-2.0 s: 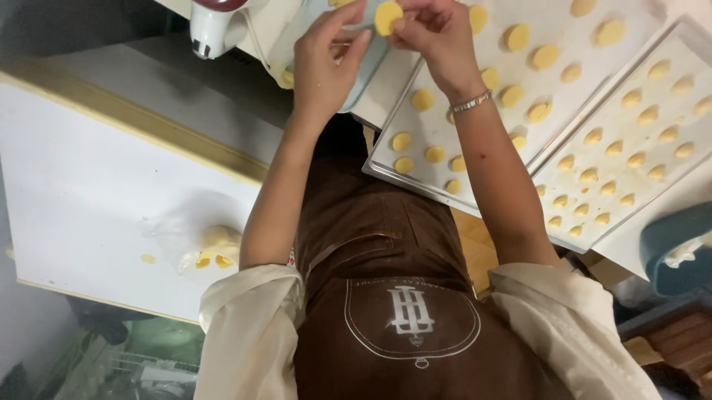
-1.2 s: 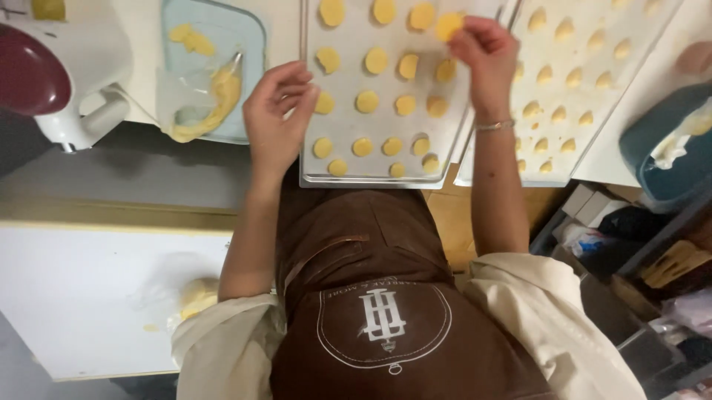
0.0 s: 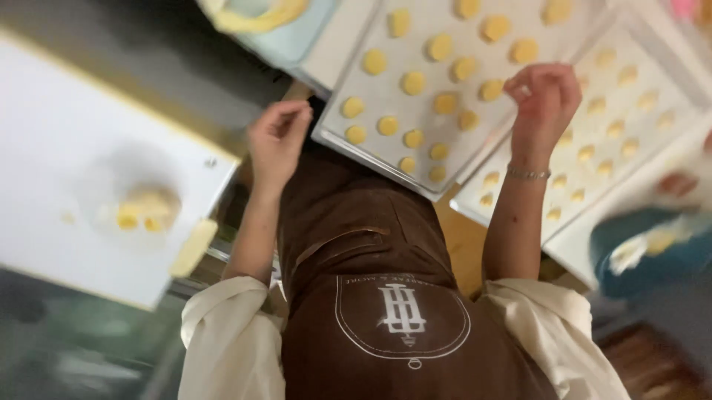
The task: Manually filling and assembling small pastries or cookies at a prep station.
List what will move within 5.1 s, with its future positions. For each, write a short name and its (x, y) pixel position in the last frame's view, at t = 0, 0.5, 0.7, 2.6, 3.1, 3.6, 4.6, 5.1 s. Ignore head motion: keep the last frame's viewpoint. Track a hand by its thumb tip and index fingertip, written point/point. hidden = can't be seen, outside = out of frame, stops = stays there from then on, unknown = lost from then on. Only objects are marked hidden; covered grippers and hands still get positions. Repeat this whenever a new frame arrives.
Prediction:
stuck-together yellow dough discs: hidden hidden hidden (240, 143) (312, 114) (353, 124) (384, 150) (385, 156)
left hand: (304, 112)/(303, 105) (241, 98)/(232, 83) (186, 48)/(176, 31) (241, 144)/(242, 137) (307, 119)/(307, 93) (342, 129)/(357, 107) (376, 163)/(391, 131) (380, 170)/(391, 138)
right hand: (538, 72)/(533, 76) outside outside unknown

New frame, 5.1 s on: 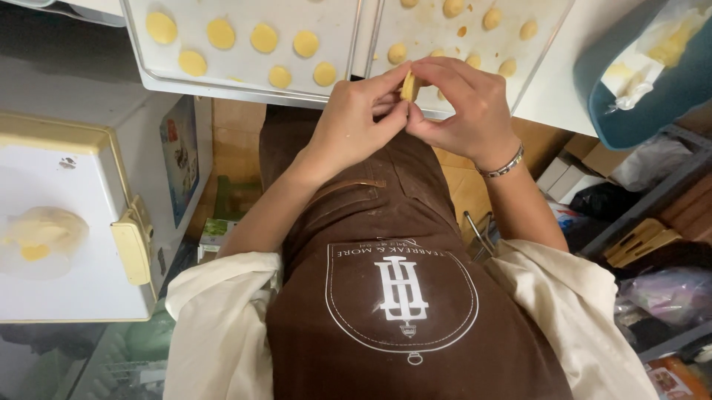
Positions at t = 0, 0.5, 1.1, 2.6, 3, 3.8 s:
stuck-together yellow dough discs: (409, 86) (406, 90) (399, 102) (390, 133) stops
left hand: (408, 106)/(410, 61) (400, 108)/(406, 65) (395, 120)/(400, 79) (394, 152)/(396, 124) stops
right hand: (412, 100)/(416, 68) (413, 109)/(414, 74) (406, 119)/(402, 87) (396, 151)/(397, 125) stops

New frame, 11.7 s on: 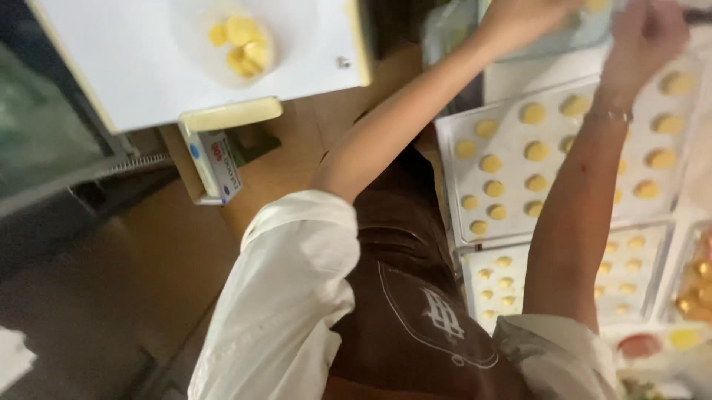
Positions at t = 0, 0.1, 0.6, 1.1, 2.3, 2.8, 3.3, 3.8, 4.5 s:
yellow dough disc: hidden hidden hidden hidden (421, 289) (462, 303) (465, 288) (462, 289) (452, 253)
yellow dough disc: hidden hidden hidden hidden (417, 282) (454, 296) (457, 281) (453, 281) (401, 248)
right hand: (628, 7)/(634, 13) (626, 24)/(630, 29) (384, 97)/(387, 90) (327, 104)/(336, 99) (417, 305)/(430, 294) (463, 314)/(479, 303) (468, 299)/(483, 286) (465, 299)/(480, 288) (451, 265)/(463, 253)

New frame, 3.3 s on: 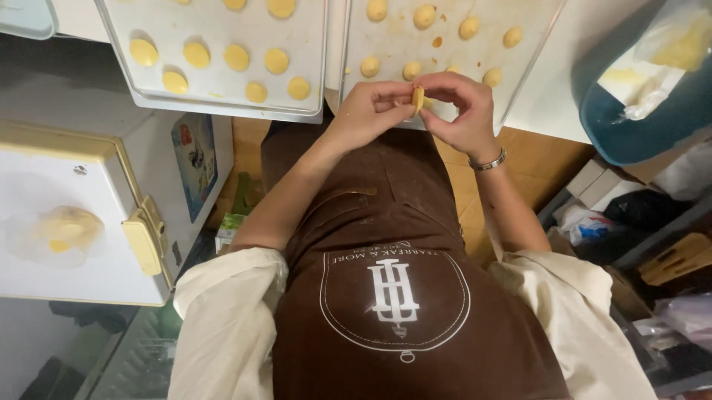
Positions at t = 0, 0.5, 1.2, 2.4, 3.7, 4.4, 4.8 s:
yellow dough disc: (419, 100) (415, 105) (382, 75) (392, 60) stops
yellow dough disc: (415, 100) (409, 104) (338, 120) (403, 94) (402, 60) stops
small yellow dough scrap: hidden hidden (324, 118) (362, 108) hidden hidden hidden
left hand: (408, 109)/(419, 90) (407, 114)/(411, 96) (333, 129)/(339, 109) (350, 98)/(369, 95) unknown
right hand: (422, 110)/(421, 81) (417, 114)/(414, 87) (391, 89)/(381, 66) (402, 107)/(405, 84) outside outside (109, 52)/(98, 48)

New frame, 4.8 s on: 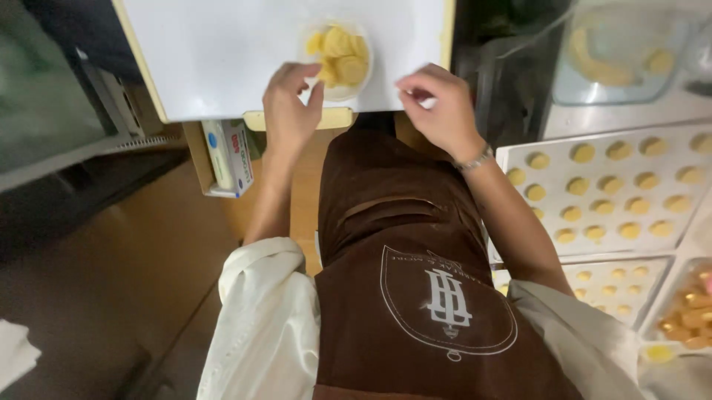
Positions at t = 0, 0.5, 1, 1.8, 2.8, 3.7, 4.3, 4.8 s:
stack of yellow dough discs: hidden hidden (349, 127) (459, 232) (465, 220) (459, 219) (458, 224) (446, 208)
yellow dough disc: hidden hidden hidden hidden (594, 282) (633, 234) stops
left hand: (322, 82)/(322, 67) (320, 89)/(308, 59) (357, 146)/(352, 101) (452, 249)/(465, 218) (463, 231)/(469, 213) (452, 222)/(457, 210) (450, 230)/(460, 220) (443, 214)/(451, 204)
right hand: (403, 88)/(402, 82) (355, 85)/(353, 84) (342, 139)/(346, 115) (464, 248)/(477, 230) (523, 255)/(539, 244) (462, 235)/(483, 222) (456, 236)/(478, 223) (491, 222)/(506, 216)

